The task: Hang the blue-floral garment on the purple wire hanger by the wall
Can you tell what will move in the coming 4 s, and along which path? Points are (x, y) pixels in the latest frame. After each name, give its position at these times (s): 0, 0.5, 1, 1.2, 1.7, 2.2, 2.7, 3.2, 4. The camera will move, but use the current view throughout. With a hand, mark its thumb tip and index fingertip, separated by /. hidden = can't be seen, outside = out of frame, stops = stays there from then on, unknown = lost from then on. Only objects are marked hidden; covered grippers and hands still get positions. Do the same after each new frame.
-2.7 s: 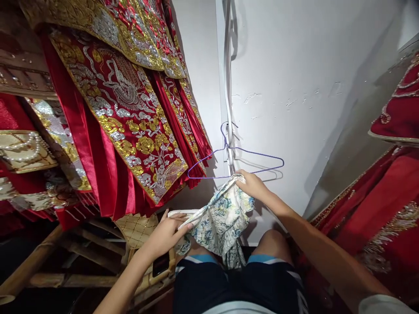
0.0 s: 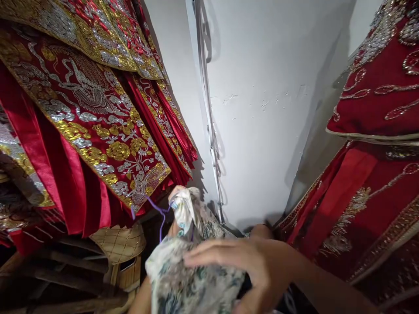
blue-floral white garment: (190, 266) (206, 264) (234, 213) (232, 200) (214, 209) (211, 208) (208, 203) (209, 200) (216, 202)
purple wire hanger: (213, 179) (212, 221) (242, 166) (238, 148) (212, 157) (219, 158) stops
right hand: outside/(185, 265) (269, 219)/(270, 228) (305, 186)/(291, 188) (297, 168)/(281, 166) (277, 179)/(268, 176) (252, 201)/(248, 207) (219, 221)/(222, 230) (221, 236)/(224, 244) (224, 167)/(221, 170)

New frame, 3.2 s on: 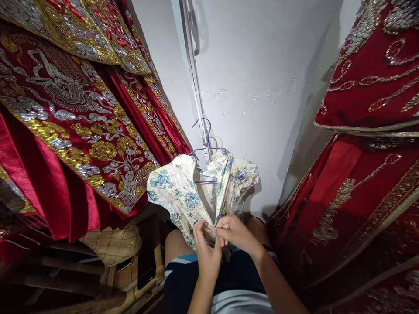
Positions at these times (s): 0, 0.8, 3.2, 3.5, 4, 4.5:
blue-floral white garment: (202, 197) (209, 199) (239, 242) (234, 234) (208, 221) (214, 210)
left hand: (214, 232)/(206, 222) (218, 234)/(217, 237) (225, 234)/(229, 239) (198, 255)/(195, 265) (170, 227)/(172, 232) (176, 177)/(179, 180)
right hand: (215, 232)/(217, 239) (214, 164)/(212, 167) (241, 205)/(233, 214) (244, 208)/(243, 204) (223, 178)/(223, 181) (238, 179)/(244, 184)

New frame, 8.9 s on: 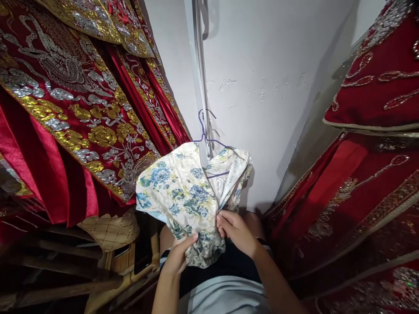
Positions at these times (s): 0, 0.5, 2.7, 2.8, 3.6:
blue-floral white garment: (195, 201) (209, 187) (215, 211) (222, 222) (214, 213)
right hand: (215, 215)/(218, 229) (215, 222)/(213, 230) (219, 190)/(212, 201) unknown

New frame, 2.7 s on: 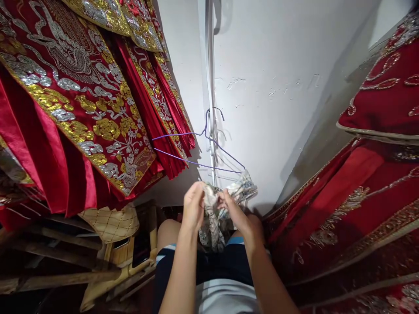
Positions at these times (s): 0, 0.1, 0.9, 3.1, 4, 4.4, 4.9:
blue-floral white garment: (216, 211) (224, 223) (215, 213) (218, 194) (195, 229) (183, 247) (224, 186)
purple wire hanger: (204, 147) (204, 147) (204, 147) (204, 147) hidden hidden (246, 135)
left hand: (203, 185)/(206, 188) (224, 194)/(227, 195) (184, 212)/(178, 215) (176, 166)/(167, 157) unknown

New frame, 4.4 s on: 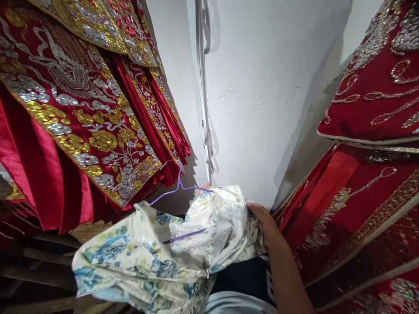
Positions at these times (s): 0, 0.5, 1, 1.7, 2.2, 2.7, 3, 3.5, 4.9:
blue-floral white garment: (180, 257) (220, 191) (214, 204) (199, 199) (209, 195) (213, 199) (212, 201) (208, 198) (205, 208)
purple wire hanger: hidden (236, 143) (211, 150) stops
right hand: (244, 198)/(237, 203) (275, 170)/(266, 172) (274, 185)/(278, 185) (214, 216)/(218, 223) (213, 171)/(214, 177) (218, 164)/(217, 172) (214, 168)/(217, 176) (213, 202)/(218, 209) (217, 172)/(217, 175)

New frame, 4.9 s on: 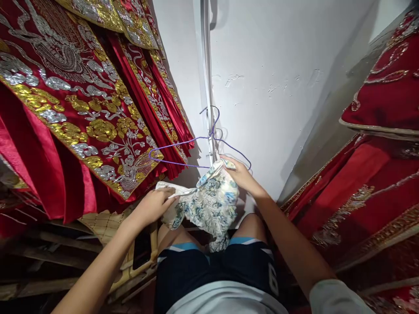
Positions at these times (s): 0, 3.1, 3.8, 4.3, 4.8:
blue-floral white garment: (208, 202) hidden (205, 199) (202, 197) (212, 188)
right hand: (222, 166)/(222, 169) (281, 231)/(253, 223) (229, 214)/(226, 220) (222, 217)/(227, 234) (214, 216)/(210, 225)

